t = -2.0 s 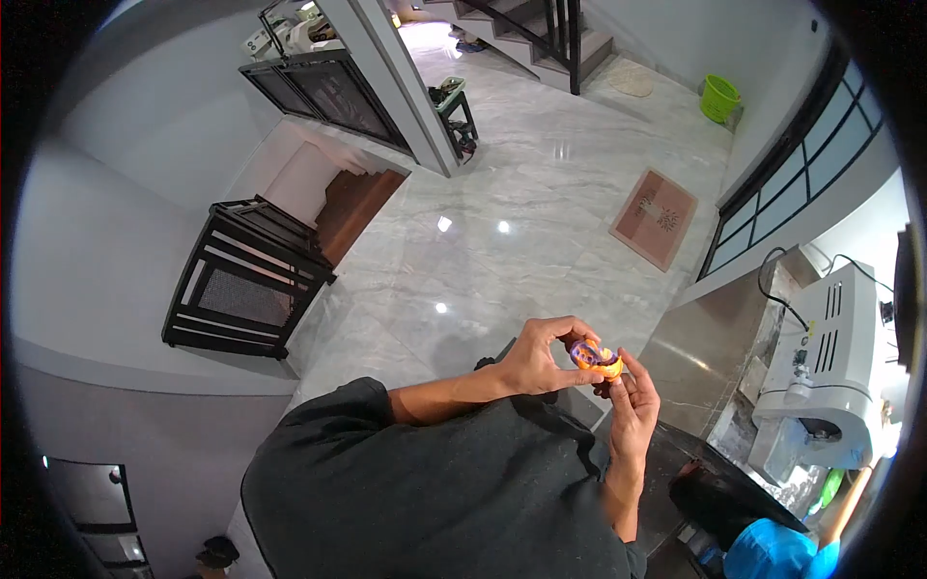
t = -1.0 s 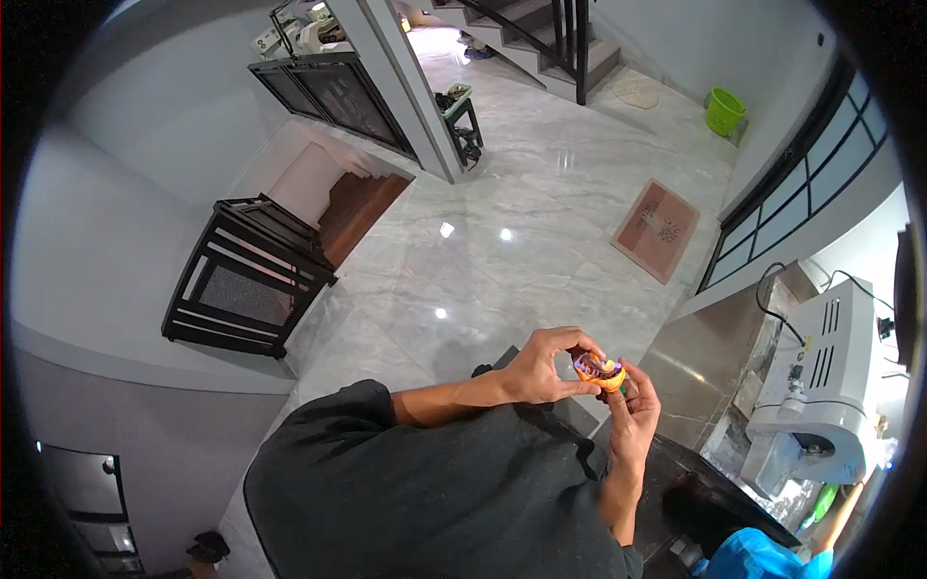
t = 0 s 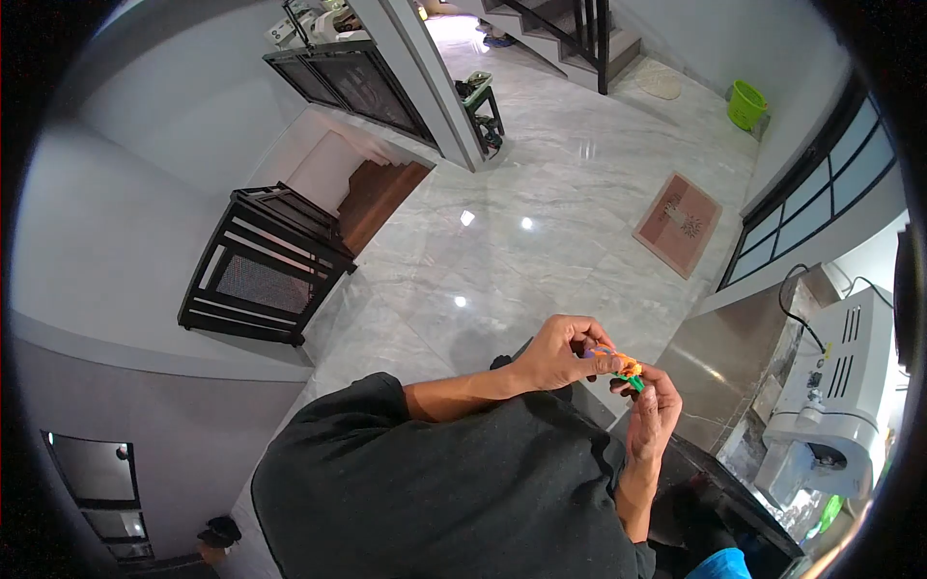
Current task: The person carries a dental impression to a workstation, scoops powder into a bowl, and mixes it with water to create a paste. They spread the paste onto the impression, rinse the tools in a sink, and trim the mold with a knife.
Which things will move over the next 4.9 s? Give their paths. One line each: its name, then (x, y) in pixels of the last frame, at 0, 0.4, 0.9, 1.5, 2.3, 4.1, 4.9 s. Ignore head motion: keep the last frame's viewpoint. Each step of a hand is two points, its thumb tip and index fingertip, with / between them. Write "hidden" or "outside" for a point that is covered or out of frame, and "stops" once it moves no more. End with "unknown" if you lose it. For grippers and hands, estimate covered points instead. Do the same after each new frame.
orange and purple dental impression: (616, 365) (619, 366) (622, 369) (633, 388) (628, 374) (642, 396) (734, 560)
right hand: (648, 388)/(635, 364) (640, 385)/(639, 370) (640, 395)/(649, 377) (655, 406)/(658, 396) (646, 397)/(656, 382) (655, 418)/(664, 401) (738, 578)/(747, 569)

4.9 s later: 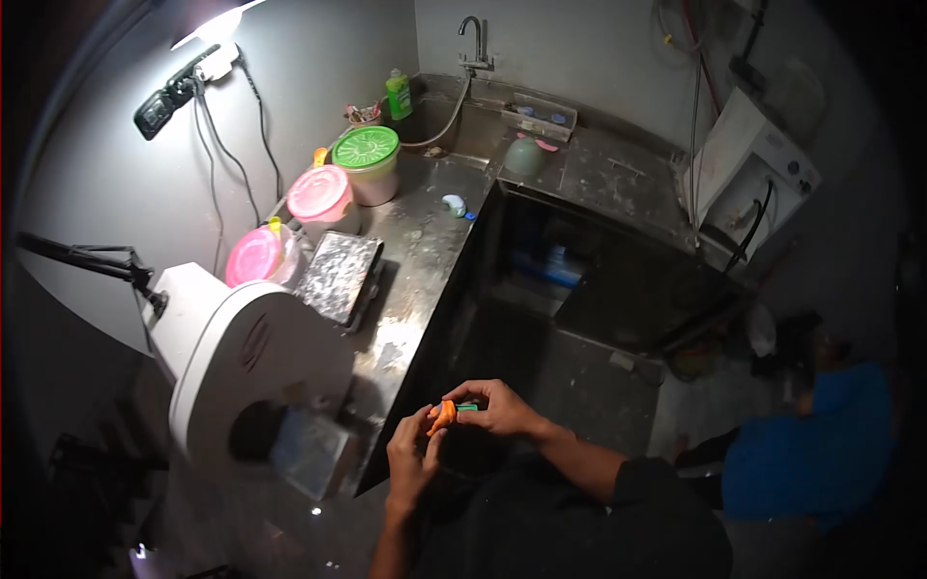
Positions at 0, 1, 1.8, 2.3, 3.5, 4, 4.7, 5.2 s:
orange and purple dental impression: (448, 415) (432, 234) (425, 237) stops
pale green mixing bowl: (524, 156) (524, 156) (458, 153) (368, 305) (372, 301) (373, 308) (351, 287) (344, 272)
lime green scoop: (274, 224) (274, 224) (274, 224) (274, 224) (270, 255) (266, 262) (262, 244) (324, 240)
left hand: (443, 430)/(432, 408) (431, 237)/(415, 221) (421, 217)/(419, 221) (352, 319)/(347, 306) (347, 310)/(350, 298) (350, 317)/(350, 305) (328, 297)/(331, 286) (316, 286)/(321, 272)
right hand: (456, 417)/(445, 401) (526, 164)/(527, 152) (474, 132)/(450, 134) (285, 220)/(283, 218) (261, 217)/(259, 213) (253, 234)/(253, 235) (267, 214)/(270, 213) (316, 206)/(318, 204)

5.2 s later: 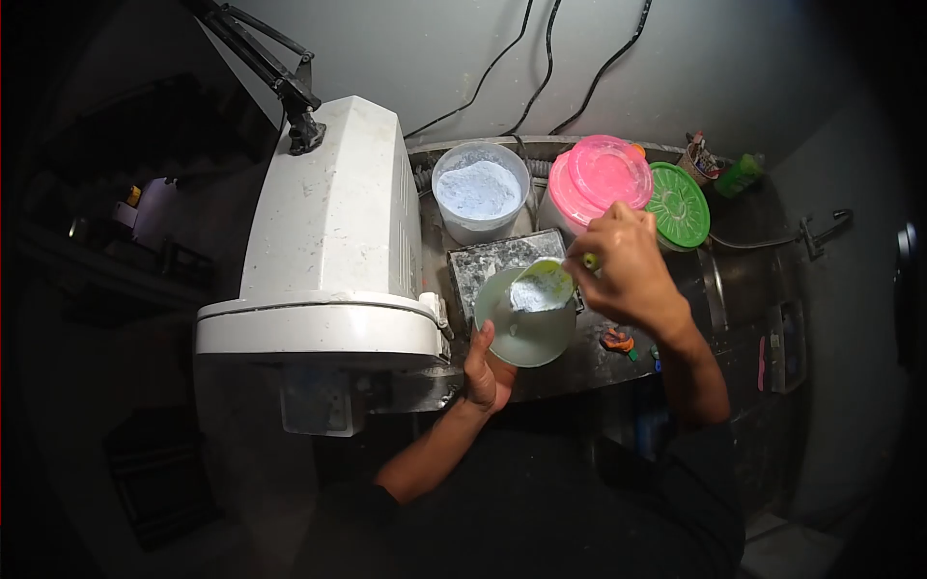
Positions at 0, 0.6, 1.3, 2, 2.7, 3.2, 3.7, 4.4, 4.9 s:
pale green mixing bowl: (524, 317) (524, 317) (523, 296) (505, 343) (649, 322) (747, 270) (760, 244) (776, 240) (745, 264)
lime green scoop: (545, 285) (551, 304) (565, 232) (505, 182) stops
pink spatula: (762, 362) (762, 362) (762, 362) (762, 362) (765, 350) (827, 270) (819, 264) (825, 264) (785, 261)
left hand: (482, 321)/(506, 298) (485, 324)/(508, 302) (491, 305)/(510, 284) (471, 351)/(489, 322) (631, 309)/(634, 302) (740, 263)/(731, 258) (755, 236)/(752, 240) (770, 233)/(771, 236) (739, 248)/(734, 256)
right hand: (577, 266)/(582, 264) (584, 292)/(588, 288) (619, 229)/(617, 227) (634, 213)/(637, 200) (755, 364)/(767, 359) (819, 257)/(818, 258) (814, 253)/(815, 250) (816, 250)/(814, 250) (787, 273)/(783, 263)

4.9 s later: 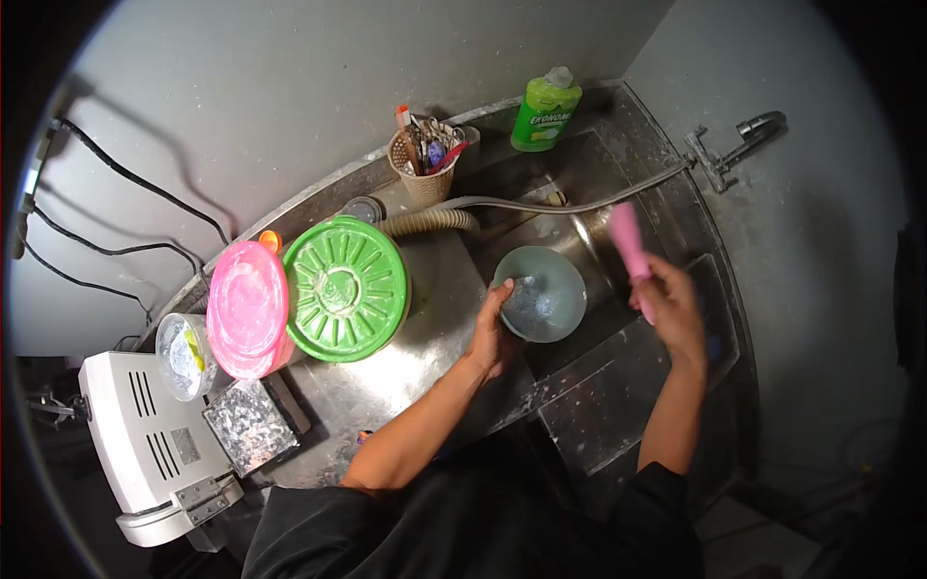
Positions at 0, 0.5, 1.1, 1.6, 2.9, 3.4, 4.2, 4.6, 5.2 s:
pale green mixing bowl: (539, 294) (517, 299) (511, 279) (508, 273) (495, 327) (468, 376) (432, 414) (359, 439) (335, 444)
pink spatula: (633, 258) (581, 319) (584, 303) (592, 299) (517, 337) (465, 413) (431, 451) (335, 481) (317, 500)
left hand: (507, 282)/(524, 278) (518, 284)/(502, 270) (524, 268)/(492, 252) (529, 271)/(487, 241) (472, 319)/(480, 298) (439, 368)/(456, 351) (398, 402)/(423, 382) (324, 436)/(345, 407) (309, 461)/(311, 414)
right hand: (637, 282)/(629, 261) (588, 328)/(584, 311) (585, 317)/(583, 299) (592, 316)/(587, 300) (526, 338)/(520, 329) (492, 404)/(487, 394) (471, 432)/(462, 424) (386, 462)/(377, 451) (354, 476)/(353, 469)

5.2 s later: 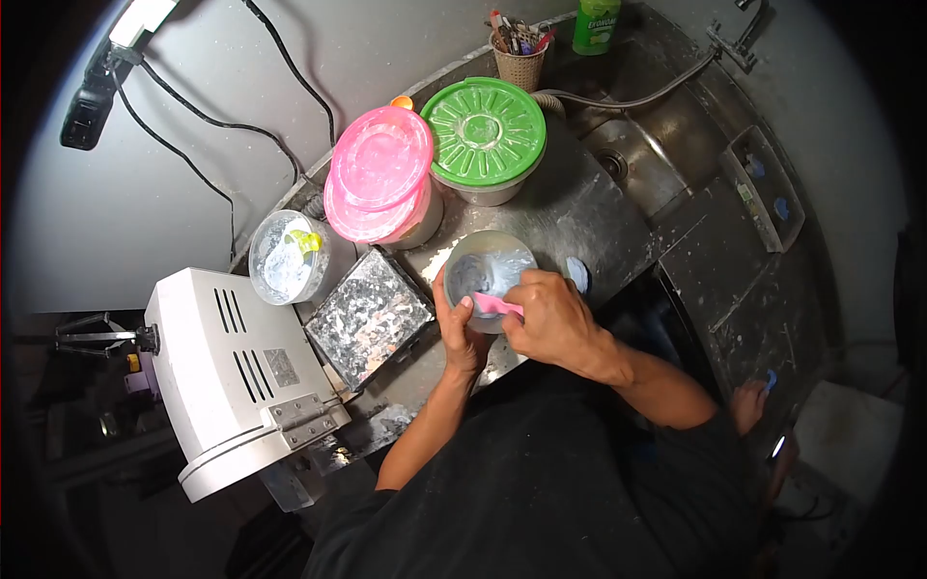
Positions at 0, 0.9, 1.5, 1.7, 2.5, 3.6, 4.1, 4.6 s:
pale green mixing bowl: (490, 279) (486, 283) (488, 276) (493, 275) (491, 274) (498, 265) stops
pink spatula: (497, 305) (498, 263) (500, 267) (494, 263) (496, 272) (509, 250) (502, 255) (508, 271)
left hand: (464, 299)/(456, 259) (455, 285)/(469, 260) (458, 277)/(474, 255) (467, 272)/(481, 253) (465, 283)/(468, 252) (472, 280)/(469, 244) (476, 274)/(476, 243) (472, 273)/(467, 238)
right hand: (516, 311)/(512, 304) (522, 294)/(514, 283) (523, 280)/(521, 274) (527, 282)/(519, 275) (518, 290)/(516, 282) (538, 275)/(528, 264) (526, 277)/(519, 268) (519, 281)/(512, 269)

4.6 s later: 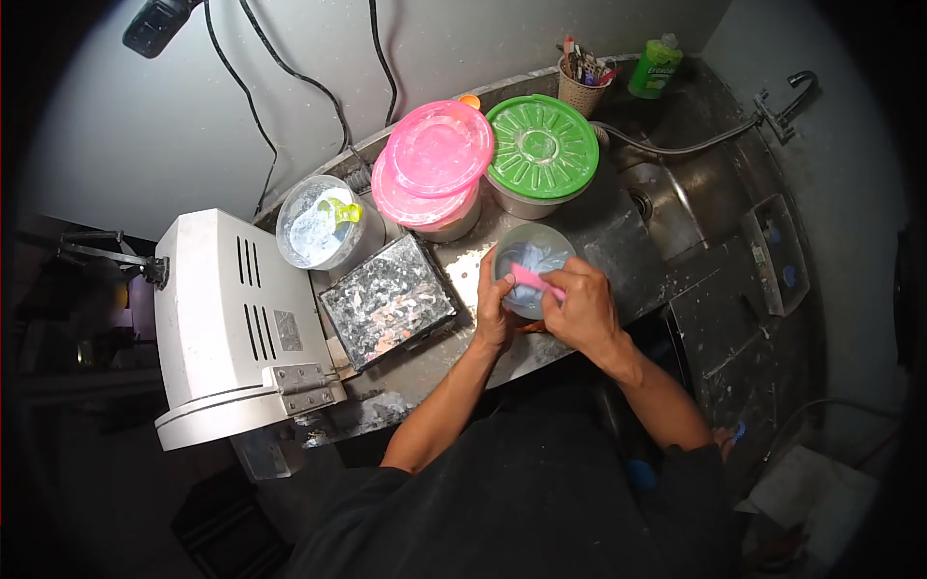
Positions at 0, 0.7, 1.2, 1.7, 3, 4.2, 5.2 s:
orange and purple dental impression: (532, 327) (532, 327) (530, 324) (463, 370) (371, 368) (377, 347) (378, 349)
pink spatula: (537, 282) (564, 261) (562, 258) (563, 256) (563, 256) (571, 269) (423, 344)
left hand: (507, 276)/(505, 244) (507, 244)/(502, 240) (527, 335)/(524, 310) (479, 380)/(468, 355) (382, 384)/(384, 360) (392, 365)/(400, 361) (392, 365)/(399, 367)
right hand: (550, 293)/(546, 281) (573, 264)/(574, 250) (565, 264)/(572, 243) (491, 364)/(488, 355) (434, 338)/(416, 317) (582, 257)/(571, 265) (424, 332)/(429, 338)

